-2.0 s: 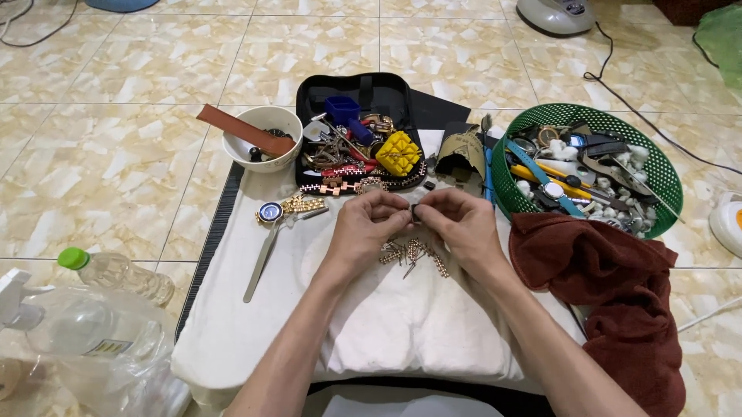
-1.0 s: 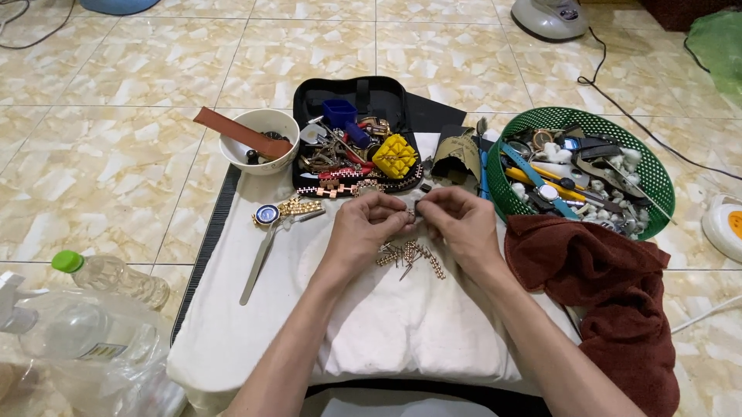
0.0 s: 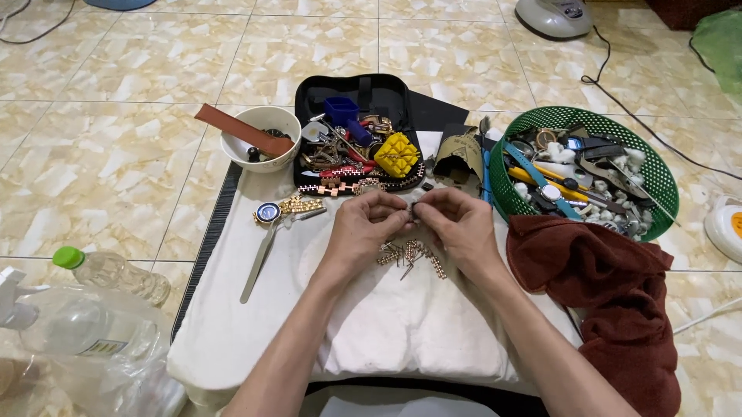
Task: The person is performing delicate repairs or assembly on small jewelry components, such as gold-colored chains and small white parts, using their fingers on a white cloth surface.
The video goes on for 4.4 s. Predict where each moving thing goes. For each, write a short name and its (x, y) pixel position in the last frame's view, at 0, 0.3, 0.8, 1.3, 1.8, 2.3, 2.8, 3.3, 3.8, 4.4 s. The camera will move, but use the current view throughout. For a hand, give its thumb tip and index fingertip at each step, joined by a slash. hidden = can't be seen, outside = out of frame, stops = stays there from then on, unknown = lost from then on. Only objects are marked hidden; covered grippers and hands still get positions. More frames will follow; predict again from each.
small black block: (415, 212) (416, 213) (422, 204) (431, 203) (423, 208) (426, 218) stops
right hand: (416, 208)/(417, 201) (416, 210)/(417, 201) (424, 203)/(426, 196) (433, 200)/(436, 194) (427, 206)/(430, 200) (427, 213)/(429, 209) (430, 211)/(430, 206) (431, 213)/(431, 206) (431, 210)/(429, 204) (428, 216)/(429, 209)

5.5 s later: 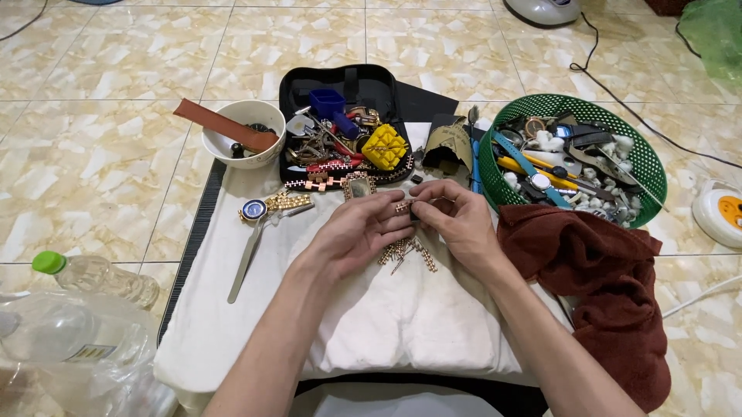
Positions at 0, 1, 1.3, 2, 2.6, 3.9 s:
left hand: (389, 196)/(403, 192) (402, 218)/(401, 191) (399, 210)/(405, 193) (401, 216)/(403, 200) (398, 210)/(397, 198) (398, 211)/(402, 197)

